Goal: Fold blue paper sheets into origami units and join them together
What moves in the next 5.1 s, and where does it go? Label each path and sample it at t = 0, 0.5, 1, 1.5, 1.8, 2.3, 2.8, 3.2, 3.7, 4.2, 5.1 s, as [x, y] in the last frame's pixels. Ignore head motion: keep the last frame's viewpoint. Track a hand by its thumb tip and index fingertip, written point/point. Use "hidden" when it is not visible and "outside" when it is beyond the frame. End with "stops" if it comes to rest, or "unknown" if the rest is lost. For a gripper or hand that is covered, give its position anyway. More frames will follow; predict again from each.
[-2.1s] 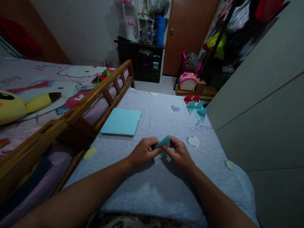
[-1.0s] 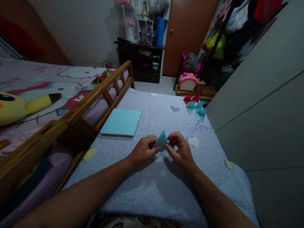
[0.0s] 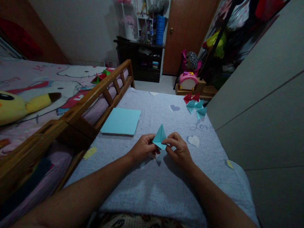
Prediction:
left hand: [163, 147]/[163, 145] [163, 144]/[161, 143] [161, 146]/[163, 144] [161, 147]/[160, 136] [161, 147]/[164, 145] [161, 144]/[161, 145] [162, 145]/[161, 148] [164, 146]/[162, 146] [165, 144]/[164, 143] [164, 140]/[163, 141] [160, 140]/[165, 138]
right hand: [167, 145]/[160, 144] [168, 147]/[161, 144] [168, 144]/[169, 140] [164, 146]/[162, 146] [164, 146]/[161, 142] [167, 145]/[162, 145] [166, 145]/[164, 148] [165, 142]/[165, 146] [167, 141]/[166, 138] [165, 141]/[163, 139] [165, 140]/[166, 136]

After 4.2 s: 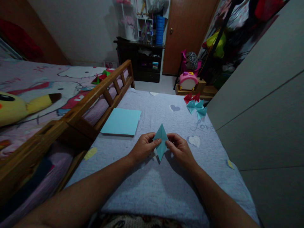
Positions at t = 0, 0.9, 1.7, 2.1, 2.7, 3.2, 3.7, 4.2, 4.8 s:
left hand: [164, 140]/[164, 141] [160, 140]/[166, 138] [159, 145]/[162, 144] [161, 141]/[163, 142] stops

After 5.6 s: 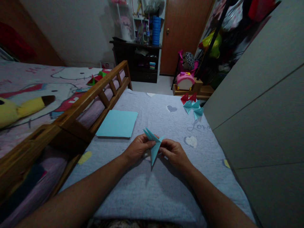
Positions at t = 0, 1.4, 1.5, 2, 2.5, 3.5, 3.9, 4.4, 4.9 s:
left hand: [158, 143]/[158, 140] [156, 140]/[156, 140] [156, 140]/[156, 139] [156, 142]/[156, 140] [157, 146]/[157, 144] [158, 144]/[157, 144] [158, 146]/[157, 142] [158, 144]/[155, 132] [158, 142]/[154, 129]
right hand: [158, 150]/[156, 150] [158, 150]/[157, 149] [157, 150]/[157, 150] [160, 146]/[158, 147] [161, 144]/[163, 136] [162, 143]/[161, 138] [162, 144]/[159, 139] [161, 145]/[160, 136] [162, 144]/[160, 139]

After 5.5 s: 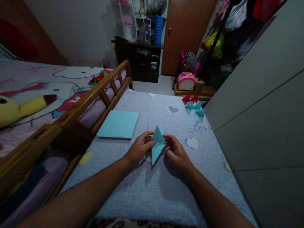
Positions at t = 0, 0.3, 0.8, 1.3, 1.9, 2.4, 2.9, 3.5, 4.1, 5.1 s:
blue folded paper unit: [158, 144] [159, 141] [160, 143] [161, 142] [160, 137] [159, 134] [158, 133] stops
blue folded paper unit: [200, 114] [200, 114] [200, 114] [200, 114] [200, 114] [199, 114] [178, 129] [162, 145] [161, 146] [162, 155]
left hand: [159, 141]/[158, 135] [159, 141]/[160, 143] [162, 147]/[158, 131] [161, 146]/[161, 141] [156, 141]/[157, 135] [155, 143]/[158, 139] [158, 143]/[158, 132] [161, 145]/[160, 143] [160, 145]/[159, 140] [164, 152]/[165, 153]
right hand: [164, 151]/[161, 138] [160, 146]/[159, 143] [161, 145]/[163, 135] [165, 143]/[164, 145] [198, 128]/[196, 125] [201, 119]/[197, 116] [179, 132]/[179, 130] [166, 145]/[166, 142] [166, 146]/[166, 142] [162, 150]/[162, 153]

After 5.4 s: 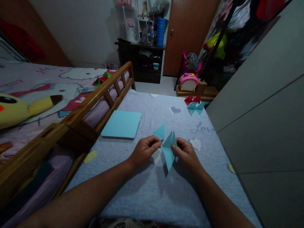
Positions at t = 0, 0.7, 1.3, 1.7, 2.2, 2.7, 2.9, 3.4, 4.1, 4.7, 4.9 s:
blue folded paper unit: [169, 149] [171, 144] [171, 143] [172, 144] [169, 144] [168, 149] [168, 148] [167, 148] [167, 148] [171, 143] [171, 143]
left hand: [161, 143]/[162, 147] [154, 143]/[158, 126] [157, 142]/[159, 126] [159, 140]/[159, 130] [165, 147]/[166, 136] [166, 149]/[165, 142] [166, 149]/[164, 141] [166, 147]/[163, 147] [166, 147]/[163, 148] [151, 142]/[158, 132] [154, 142]/[161, 130]
right hand: [170, 145]/[168, 147] [173, 142]/[172, 140] [173, 142]/[172, 141] [175, 141]/[174, 140] [173, 142]/[171, 143] [171, 145]/[168, 145] [172, 146]/[170, 144] [170, 146]/[168, 147] [170, 146]/[167, 146] [174, 144]/[173, 140] [174, 143]/[173, 136]

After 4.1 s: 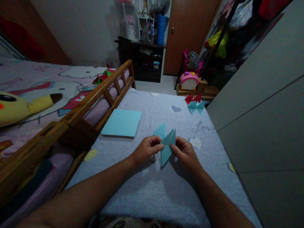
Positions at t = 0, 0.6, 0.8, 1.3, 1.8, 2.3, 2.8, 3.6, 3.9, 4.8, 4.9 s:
blue folded paper unit: [161, 130] [161, 130] [161, 133] [162, 134] [162, 134] stops
blue folded paper unit: [168, 146] [171, 142] stops
left hand: [166, 146]/[163, 147] [151, 141]/[158, 131] [154, 141]/[161, 129] [159, 142]/[160, 131] [158, 141]/[160, 134] [157, 139]/[159, 133] [158, 139]/[159, 136] [156, 140]/[157, 139] stops
right hand: [170, 145]/[168, 145] [174, 142]/[173, 139] [174, 142]/[174, 135] [176, 140]/[176, 133] [175, 141]/[177, 132] [174, 140]/[178, 133] [174, 140]/[177, 135] stops

